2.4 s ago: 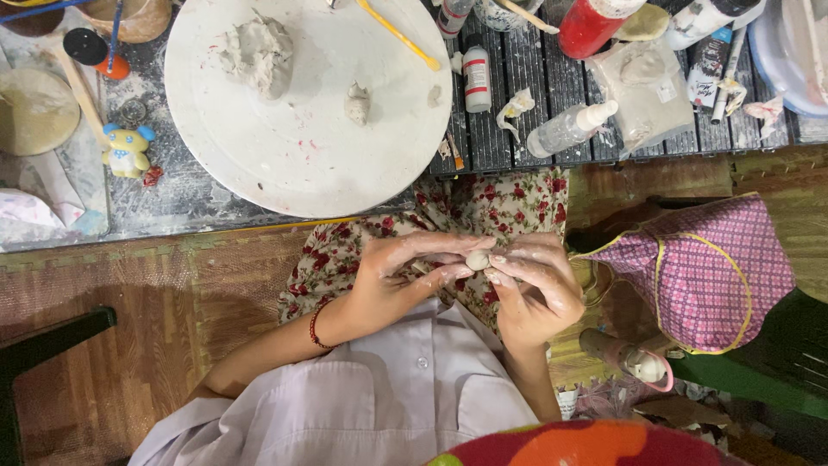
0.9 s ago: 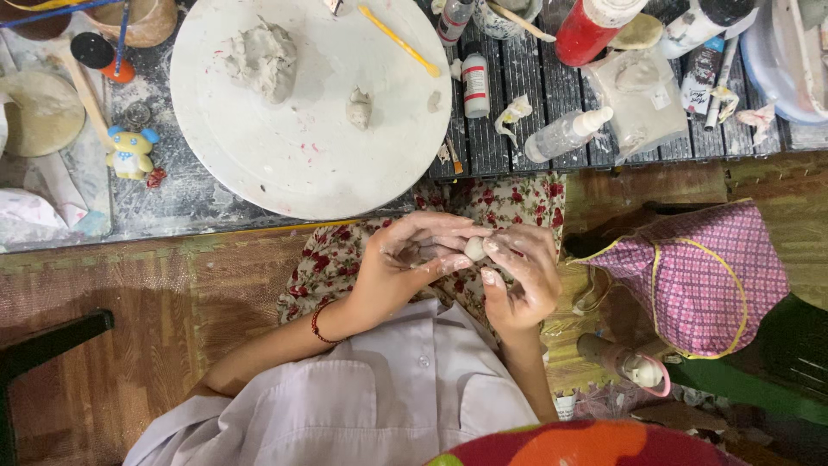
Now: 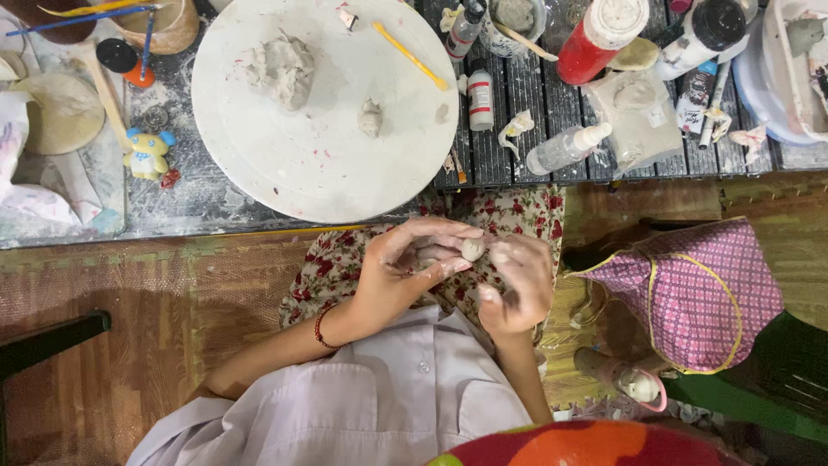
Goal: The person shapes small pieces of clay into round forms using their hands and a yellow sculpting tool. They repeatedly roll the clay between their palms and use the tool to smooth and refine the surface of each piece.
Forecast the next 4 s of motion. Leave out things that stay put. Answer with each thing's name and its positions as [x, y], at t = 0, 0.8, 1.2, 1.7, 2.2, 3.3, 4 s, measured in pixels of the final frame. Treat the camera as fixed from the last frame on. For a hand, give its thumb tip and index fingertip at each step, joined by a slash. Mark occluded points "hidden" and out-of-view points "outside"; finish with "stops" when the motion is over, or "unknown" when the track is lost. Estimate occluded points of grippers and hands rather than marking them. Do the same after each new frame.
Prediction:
small grey clay ball: [472, 249] [462, 239] [457, 213] [471, 200] [481, 239] [476, 253] [463, 259]
left hand: [459, 266]/[459, 228] [448, 255]/[452, 229] [441, 242]/[451, 202] [453, 232]/[466, 196] [465, 264]/[477, 238] [458, 274]/[472, 242] [449, 281]/[466, 250]
right hand: [481, 280]/[498, 248] [461, 252]/[479, 221] [467, 226]/[475, 196] [479, 215]/[488, 186] [497, 248]/[504, 223] [488, 262]/[501, 244] [475, 262]/[491, 254]

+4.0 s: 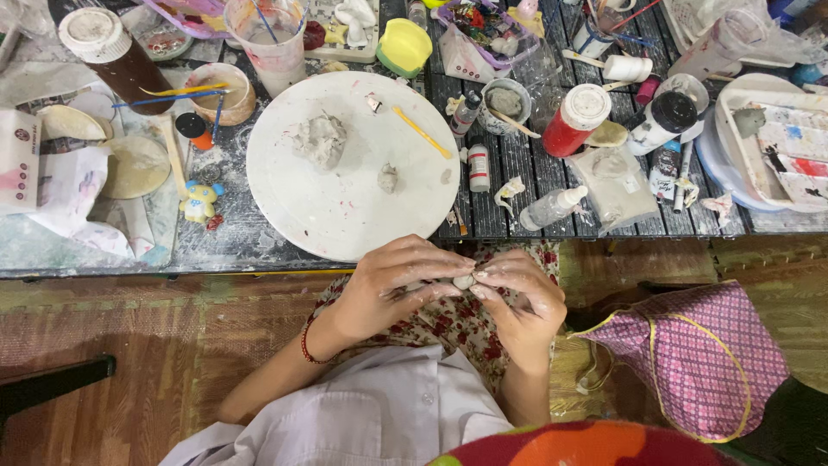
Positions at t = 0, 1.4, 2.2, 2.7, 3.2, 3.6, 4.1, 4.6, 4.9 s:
small grey clay ball: [463, 281] [461, 274] [466, 267] [464, 270] [461, 269] [396, 218] [383, 210] [417, 242] [421, 247]
left hand: [452, 299]/[466, 269] [452, 291]/[463, 259] [456, 285]/[467, 255] [453, 287]/[465, 256] [450, 286]/[462, 258] [390, 236]/[390, 205] [379, 227]/[378, 195] [405, 261]/[407, 221] [413, 267]/[410, 230]
right hand: [473, 286]/[487, 278] [473, 277]/[483, 270] [477, 267]/[486, 261] [471, 275]/[485, 263] [479, 267]/[486, 261] [423, 228]/[428, 215] [413, 224]/[408, 207] [426, 248]/[435, 233] [430, 255]/[440, 244]

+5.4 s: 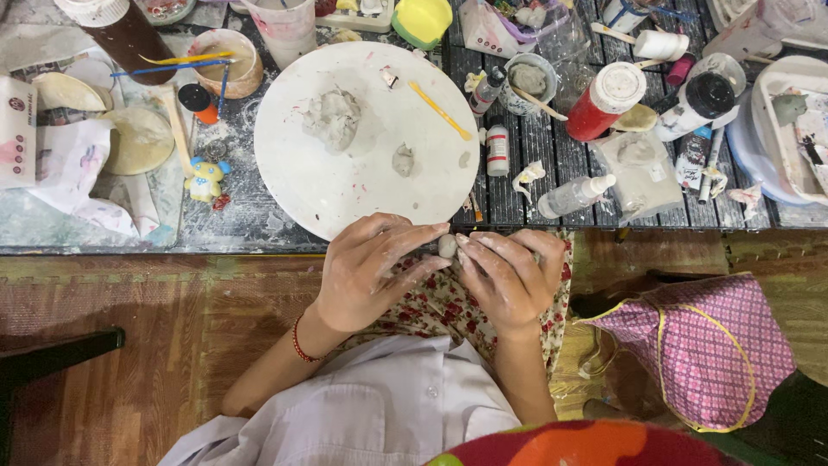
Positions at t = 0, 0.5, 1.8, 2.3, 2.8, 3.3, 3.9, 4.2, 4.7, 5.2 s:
small grey clay ball: [448, 246] [447, 248] [442, 255] [455, 267] [459, 271] [458, 276] [465, 267] stops
left hand: [438, 267]/[437, 225] [439, 269]/[439, 230] [429, 272]/[429, 229] [443, 283]/[447, 247] [444, 288]/[450, 245] [443, 279]/[454, 245] [448, 282]/[455, 241] [454, 280]/[458, 242] stops
right hand: [461, 244]/[468, 240] [458, 245]/[466, 241] [457, 284]/[463, 266] [471, 277]/[481, 272] [471, 279]/[474, 268] [464, 288]/[474, 272] [483, 268]/[492, 259] [475, 268]/[486, 259] [481, 268]/[486, 260] [481, 263]/[486, 257]

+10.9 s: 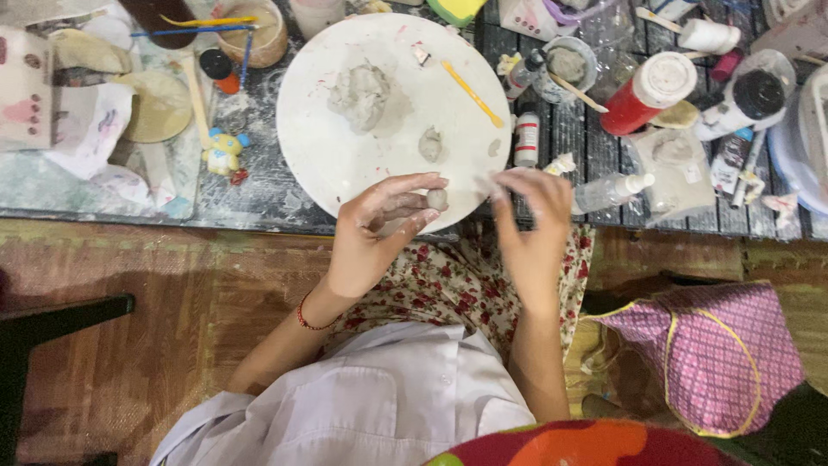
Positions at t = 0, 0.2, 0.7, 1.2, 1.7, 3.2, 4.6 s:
small grey clay ball: [437, 199] [450, 205] [447, 201] [444, 203] [447, 208] [455, 227] [474, 268]
yellow sculpting tool: [472, 93] [472, 93] [472, 93] [472, 93] [472, 93] [503, 97] [557, 262]
clear spray bottle: [608, 193] [608, 193] [574, 241] [516, 267] [554, 259] [624, 184] [624, 184]
left hand: [428, 220]/[432, 181] [446, 227]/[453, 186] [441, 221]/[451, 183] [436, 222]/[449, 188] [444, 227]/[453, 191] [442, 246]/[455, 201] [459, 280]/[481, 238]
right hand: [501, 195]/[504, 177] [619, 204]/[689, 216] [553, 237]/[626, 213] [487, 265]/[528, 245] [527, 253]/[569, 236] [514, 125]/[522, 119] [545, 261]/[562, 255]

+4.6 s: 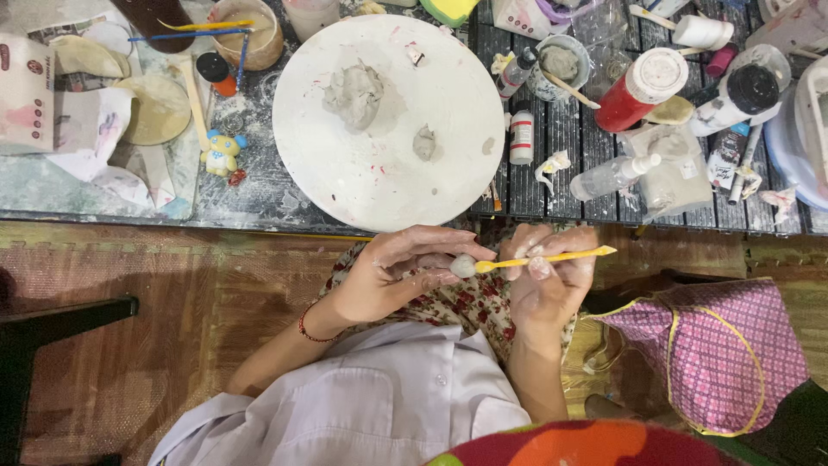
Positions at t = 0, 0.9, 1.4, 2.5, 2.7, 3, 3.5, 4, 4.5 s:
yellow sculpting tool: [543, 259] [544, 262] [545, 271] [555, 288] [556, 279] [561, 282] [539, 295] [556, 301] [539, 314]
left hand: [448, 278]/[469, 235] [454, 269]/[476, 228] [450, 261]/[480, 230] [451, 255]/[486, 237] [452, 256]/[486, 236] [447, 261]/[475, 220] [456, 275]/[484, 233] [445, 295]/[478, 237] [440, 274]/[471, 258]
right hand: [535, 259]/[553, 252] [532, 262]/[550, 256] [533, 267]/[553, 258] [543, 287]/[565, 277] [542, 277]/[565, 270] [551, 279]/[563, 274] [464, 273]/[507, 299] [496, 316]/[510, 296] [543, 308]/[554, 300]

